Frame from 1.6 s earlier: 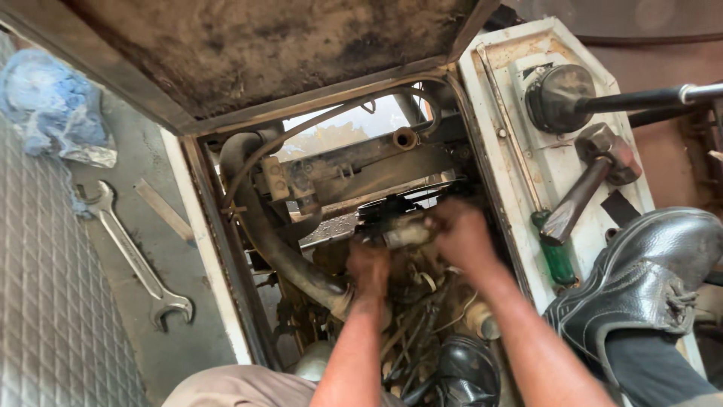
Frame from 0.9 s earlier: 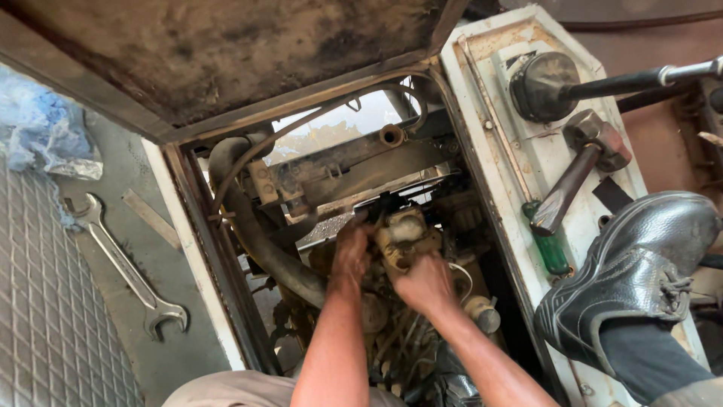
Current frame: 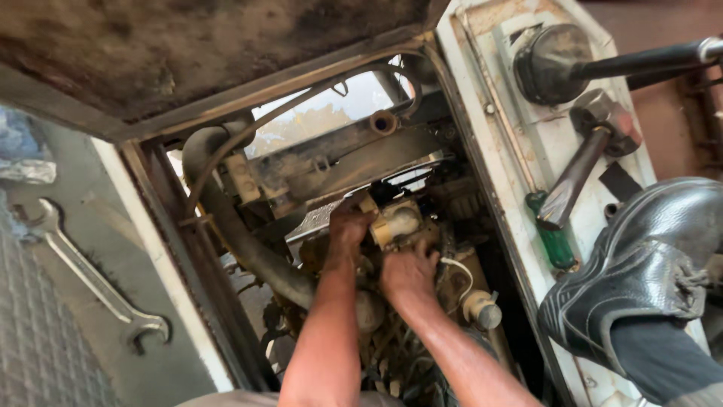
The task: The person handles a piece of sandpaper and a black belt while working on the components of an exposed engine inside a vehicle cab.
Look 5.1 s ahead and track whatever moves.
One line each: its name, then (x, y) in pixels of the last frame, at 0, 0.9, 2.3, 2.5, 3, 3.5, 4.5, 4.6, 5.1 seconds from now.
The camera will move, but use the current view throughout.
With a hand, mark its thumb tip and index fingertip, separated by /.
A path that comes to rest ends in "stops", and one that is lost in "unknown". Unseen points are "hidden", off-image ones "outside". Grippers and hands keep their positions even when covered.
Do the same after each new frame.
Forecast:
worn tan-backed sandpaper strip: (378, 224) (382, 226) (389, 238) (386, 240) (389, 238) (355, 215) (353, 246) (353, 254) (353, 254)
left hand: (378, 217)/(366, 200) (387, 217)/(375, 199) (374, 223)/(365, 220) (377, 225)/(365, 219) (371, 232)/(372, 230) (359, 231)/(351, 232) (386, 260)/(385, 262) (396, 264)/(395, 266) (384, 259)/(396, 268)
right hand: (395, 269)/(394, 264) (398, 279)/(397, 269) (394, 269)/(389, 258) (388, 265)/(394, 259) (404, 257)/(394, 241) (382, 216)/(380, 204) (379, 223)/(369, 219) (383, 222)/(370, 220) (384, 221)/(379, 220)

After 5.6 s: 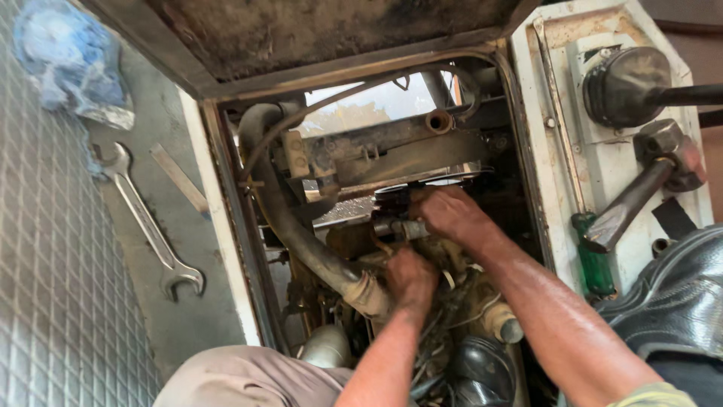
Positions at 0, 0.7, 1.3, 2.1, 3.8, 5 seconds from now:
worn tan-backed sandpaper strip: (381, 242) (385, 244) (336, 220) outside hidden hidden
left hand: (421, 262)/(419, 265) (456, 266)/(454, 260) (342, 245)/(325, 223) outside outside outside
right hand: (427, 220)/(416, 216) (425, 214)/(416, 211) (482, 229)/(477, 218) outside/(352, 380) (718, 296)/(715, 284) outside

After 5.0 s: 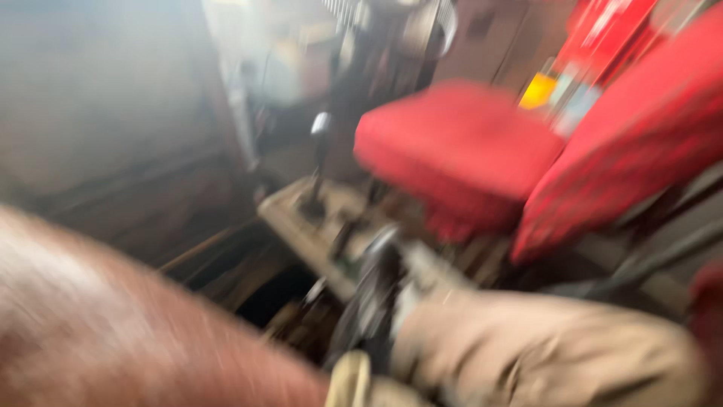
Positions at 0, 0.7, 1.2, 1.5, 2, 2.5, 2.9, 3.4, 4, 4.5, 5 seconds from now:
wide dark sandpaper strip: hidden hidden (322, 358) (324, 354) (309, 336) (293, 341) (315, 354) (271, 322) (301, 362) (297, 361) (287, 352)
left hand: (265, 342)/(251, 339) (295, 329)/(296, 322) (237, 341)/(236, 335) (265, 337)/(262, 333) (277, 318)/(269, 321) (289, 313)/(275, 310) (283, 312)/(268, 310) (236, 331)/(205, 316) (232, 331)/(233, 326) (210, 307)/(211, 315) (212, 303)/(209, 312)
right hand: (191, 370)/(190, 363) outside (282, 387)/(266, 366) (274, 323)/(272, 318) (278, 325)/(281, 310) (293, 332)/(296, 317) (309, 322)/(292, 312) (272, 335)/(243, 311) (266, 337)/(245, 334) (235, 310)/(217, 317) (230, 303)/(209, 306)

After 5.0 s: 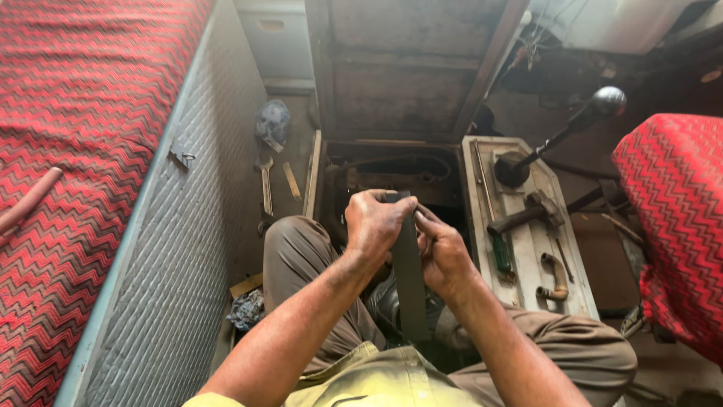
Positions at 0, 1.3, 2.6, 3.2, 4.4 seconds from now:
wide dark sandpaper strip: (408, 269) (423, 296) (416, 295) (416, 289) (426, 282)
left hand: (412, 200)/(402, 205) (422, 238)/(421, 224) (409, 227)/(410, 221) (413, 222)/(400, 197) (428, 205)/(410, 170)
right hand: (421, 209)/(404, 200) (434, 259)/(428, 235) (417, 246)/(405, 243) (423, 235)/(412, 239) (426, 226)/(420, 228)

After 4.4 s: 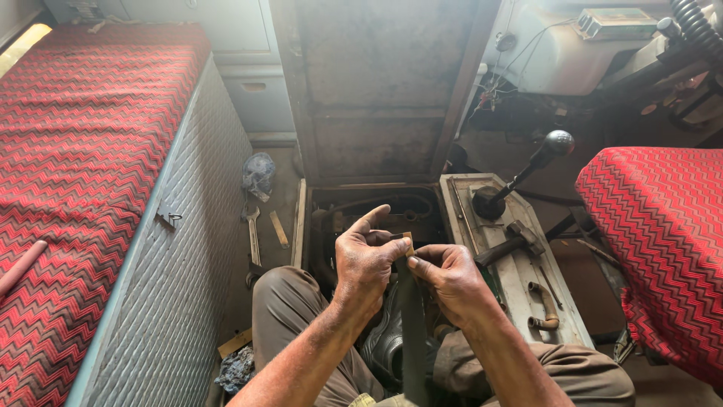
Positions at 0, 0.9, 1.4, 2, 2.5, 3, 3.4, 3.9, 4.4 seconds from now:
wide dark sandpaper strip: (411, 317) (417, 312) (411, 310) (422, 305) (417, 301) (418, 301) (410, 296) (408, 293) (405, 285)
left hand: (406, 240)/(387, 207) (408, 243)/(384, 200) (409, 249)/(388, 205) (410, 251)/(385, 207) (407, 251)/(385, 198) (408, 259)/(387, 208) (407, 255)/(389, 204) (413, 261)/(391, 208) (413, 250)/(393, 197)
right hand: (407, 260)/(402, 262) (409, 266)/(404, 267) (408, 272)/(401, 270) (407, 265)/(403, 266) (409, 272)/(403, 272) (407, 272)/(403, 273) (411, 277)/(407, 278) (408, 278)/(402, 276) (416, 279)/(408, 273)

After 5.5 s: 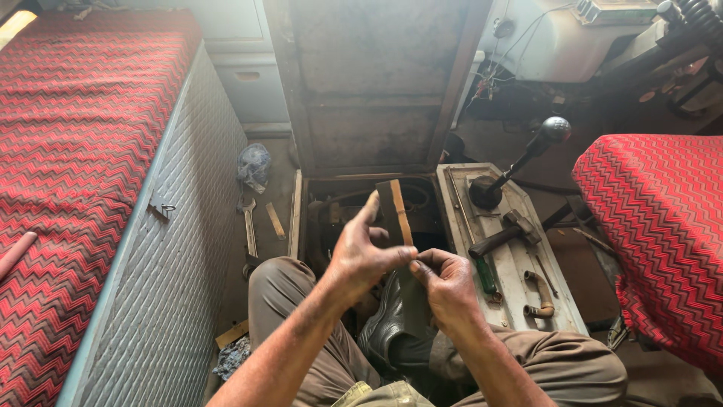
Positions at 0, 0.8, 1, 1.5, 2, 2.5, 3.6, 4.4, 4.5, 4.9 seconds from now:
wide dark sandpaper strip: (406, 262) (402, 257) (399, 254) (398, 251) (394, 245) (397, 245) (403, 243) (414, 309) (408, 303) (393, 248)
left hand: (417, 252)/(374, 188) (407, 246)/(377, 195) (407, 254)/(379, 191) (408, 247)/(384, 189) (407, 256)/(379, 191) (419, 254)/(374, 181) (410, 274)/(398, 221) (398, 332)/(410, 298) (392, 327)/(403, 296) (395, 273)/(392, 266)
right hand: (407, 264)/(403, 267) (409, 268)/(404, 271) (410, 270)/(402, 270) (411, 274)/(407, 275) (413, 278)/(401, 275) (409, 275)/(402, 272) (417, 275)/(413, 264) (530, 256)/(537, 255) (549, 260)/(558, 259) (467, 277)/(464, 282)

